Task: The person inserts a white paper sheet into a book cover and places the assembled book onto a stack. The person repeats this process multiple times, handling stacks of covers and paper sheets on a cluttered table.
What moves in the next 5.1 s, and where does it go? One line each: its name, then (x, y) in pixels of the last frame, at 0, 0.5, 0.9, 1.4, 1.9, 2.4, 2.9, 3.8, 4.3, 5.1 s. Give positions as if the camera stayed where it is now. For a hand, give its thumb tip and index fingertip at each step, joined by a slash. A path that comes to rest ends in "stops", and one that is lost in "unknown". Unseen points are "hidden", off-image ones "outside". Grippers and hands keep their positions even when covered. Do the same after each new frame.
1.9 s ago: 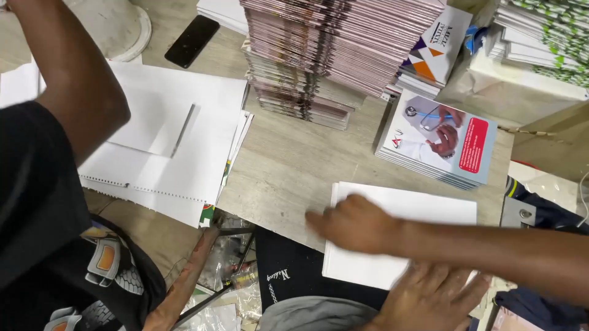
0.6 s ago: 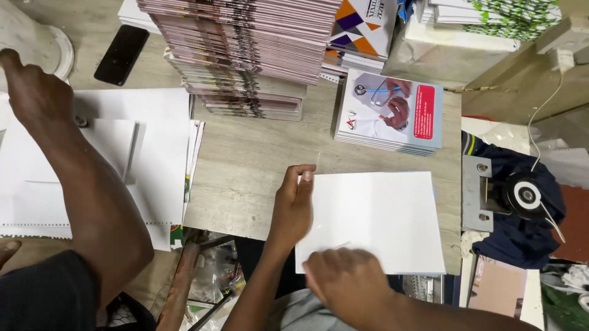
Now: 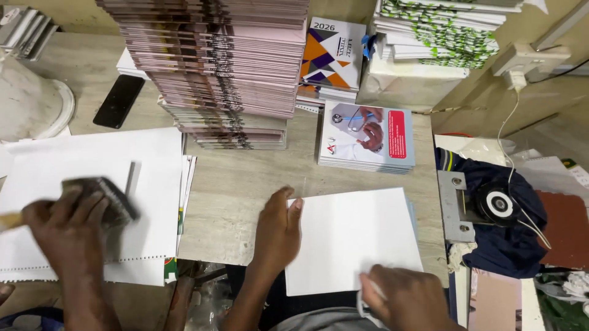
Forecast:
white wiping cloth: (370, 308) (373, 219) (267, 245) (356, 211) (376, 267) (422, 202) (466, 268) (534, 233) stops
book cover with white lining: (352, 241) (347, 240) (347, 240) (347, 240) (358, 240) (351, 242) (352, 239) (353, 238) (369, 213) (383, 131)
left hand: (300, 202)/(292, 197) (381, 266)/(382, 253) (382, 288)/(376, 256) (325, 230)/(307, 187) (371, 220)/(368, 182) (414, 302)/(396, 232) (332, 213)/(307, 177) (301, 225)/(271, 197) (322, 213)/(280, 168) (341, 157)/(324, 133)
right hand: (361, 282)/(368, 285) (361, 185)/(372, 173) (269, 209)/(277, 214) (351, 180)/(363, 181) (350, 261)/(358, 253) (394, 184)/(401, 188) (431, 237)/(439, 240) (404, 220)/(400, 194) (415, 216)/(436, 173) (407, 144)/(420, 136)

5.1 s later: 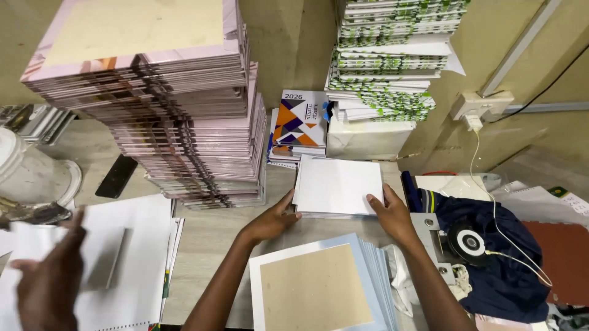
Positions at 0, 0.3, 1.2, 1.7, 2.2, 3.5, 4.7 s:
blue-edged book cover: (313, 287) (313, 287) (313, 287) (313, 287) (313, 287) (321, 284) (330, 307)
white paper sheet: hidden (214, 266) (208, 284) (312, 324) outside (318, 291) (331, 307)
left hand: (303, 212)/(291, 190) (294, 215)/(291, 194) (207, 296)/(205, 266) outside/(320, 321) outside (261, 279)/(248, 258) (258, 295)/(257, 278)
right hand: (366, 194)/(381, 184) (368, 198)/(388, 189) (396, 277)/(394, 259) (330, 313)/(331, 305) outside (356, 253)/(360, 233) (389, 260)/(378, 259)

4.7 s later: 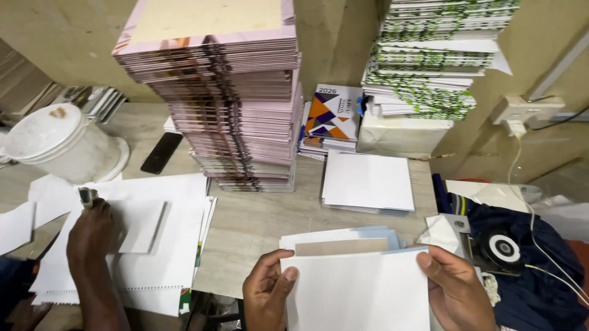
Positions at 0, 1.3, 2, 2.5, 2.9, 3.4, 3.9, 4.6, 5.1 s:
white wiping cloth: (442, 234) (442, 234) (442, 234) (442, 234) (439, 227) (422, 242) (398, 264) (382, 230) (327, 221)
blue-edged book cover: (357, 292) (362, 295) (361, 288) (349, 275) stops
white paper sheet: (357, 294) (361, 296) (361, 288) (348, 278) stops
left hand: (292, 269)/(291, 254) (298, 264)/(302, 247) (293, 244)/(303, 237) (411, 300)/(386, 250) (427, 330)/(392, 259) (390, 283)/(393, 272) (398, 293)/(392, 286) (401, 312)/(399, 285) (378, 288)/(386, 288)
right hand: (420, 254)/(408, 252) (420, 251)/(416, 260) (417, 242)/(415, 250) (405, 297)/(430, 322) (422, 242)/(436, 231) (387, 229)/(397, 235) (398, 278)/(387, 262) (379, 232)/(375, 221) (325, 245)/(311, 233)

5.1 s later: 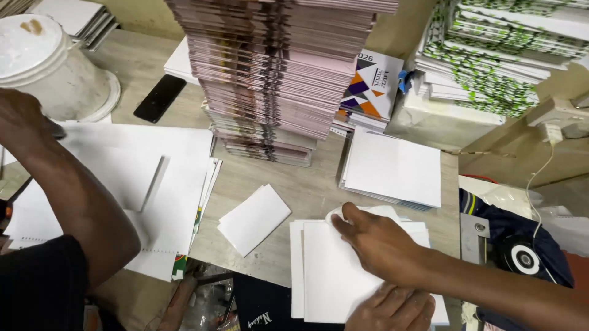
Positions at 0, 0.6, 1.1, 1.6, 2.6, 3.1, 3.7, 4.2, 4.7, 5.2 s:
white wiping cloth: (368, 215) (391, 245) (399, 251) (407, 256) (452, 314) (465, 311) (484, 307) (484, 307) (471, 270) (460, 265)
stack of blue-edged cardboard covers: (298, 268) (298, 268) (298, 268) (298, 268) (298, 268) (298, 268) (298, 268) (374, 265) (383, 268) (378, 291)
blue-edged book cover: (366, 271) (366, 271) (366, 271) (366, 271) (365, 273) (365, 271) (421, 240) (391, 170) stops
white paper sheet: (364, 272) (364, 272) (364, 272) (364, 272) (365, 273) (365, 271) (423, 240) hidden hidden hidden
blue-edged book cover: hidden hidden hidden hidden hidden hidden (436, 282) (378, 271) (388, 271) (377, 293)
left hand: (420, 300)/(427, 301) (429, 310)/(431, 310) (424, 323)/(432, 298) (359, 280)/(346, 233) (325, 263)/(299, 221) (318, 251)/(314, 218) (360, 238)/(350, 179) (308, 235)/(301, 229) (332, 228)/(335, 221) (346, 259)/(331, 240)
right hand: (351, 236)/(337, 220) (377, 242)/(375, 238) (310, 280)/(313, 286) (391, 269)/(387, 259) (450, 283)/(461, 260) (435, 284)/(442, 257) (531, 276)/(525, 271) (465, 208)/(463, 200) (465, 271)/(471, 260) (440, 306)/(440, 279)

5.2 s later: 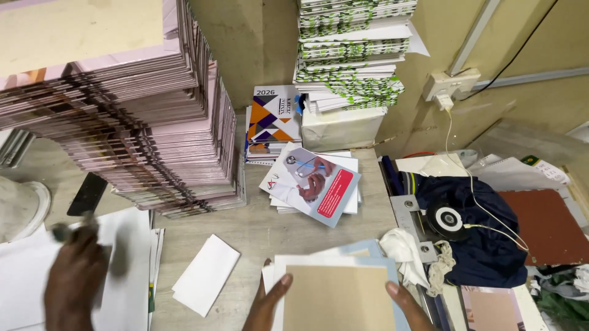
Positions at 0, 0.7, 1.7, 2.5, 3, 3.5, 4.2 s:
stack of printed doctor covers: (314, 188) (314, 188) (322, 184) (328, 176) (324, 176) (319, 174) (315, 179)
stack of blue-edged cardboard covers: (333, 294) (340, 287) (337, 256) stops
blue-edged book cover: (310, 184) (310, 184) (322, 181) hidden hidden (319, 173) (315, 177)
blue-edged book cover: (336, 296) (340, 289) (341, 263) stops
left hand: (286, 277)/(277, 263) (270, 237)/(265, 224) (294, 160)/(296, 175) (305, 184)/(288, 169) (300, 186)/(283, 174) (311, 172)/(288, 158) (291, 195)/(279, 176)
right hand: (389, 286)/(389, 260) (403, 236)/(384, 231) (347, 160)/(353, 159) (344, 181)/(375, 156) (338, 184)/(357, 189) (337, 163)/(352, 166) (359, 162)/(362, 175)

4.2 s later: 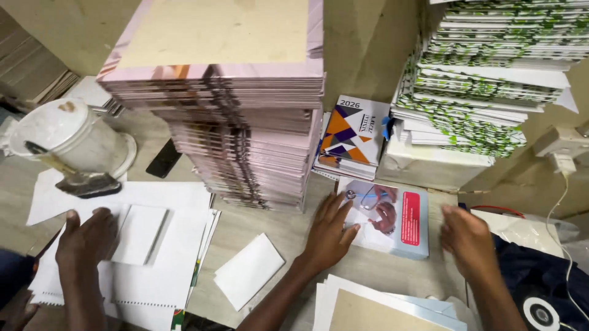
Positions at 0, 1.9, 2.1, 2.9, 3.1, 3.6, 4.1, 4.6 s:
blue-edged book cover: (391, 314) (391, 314) (391, 314) (382, 330) outside outside outside outside
left hand: (352, 227)/(344, 202) (178, 243)/(191, 234) (217, 243)/(222, 237) (338, 291)/(331, 279) (339, 299)/(331, 272) (327, 320)/(323, 288) outside/(343, 315) outside/(348, 322)
right hand: (441, 216)/(441, 232) outside outside outside/(462, 327) outside outside outside outside

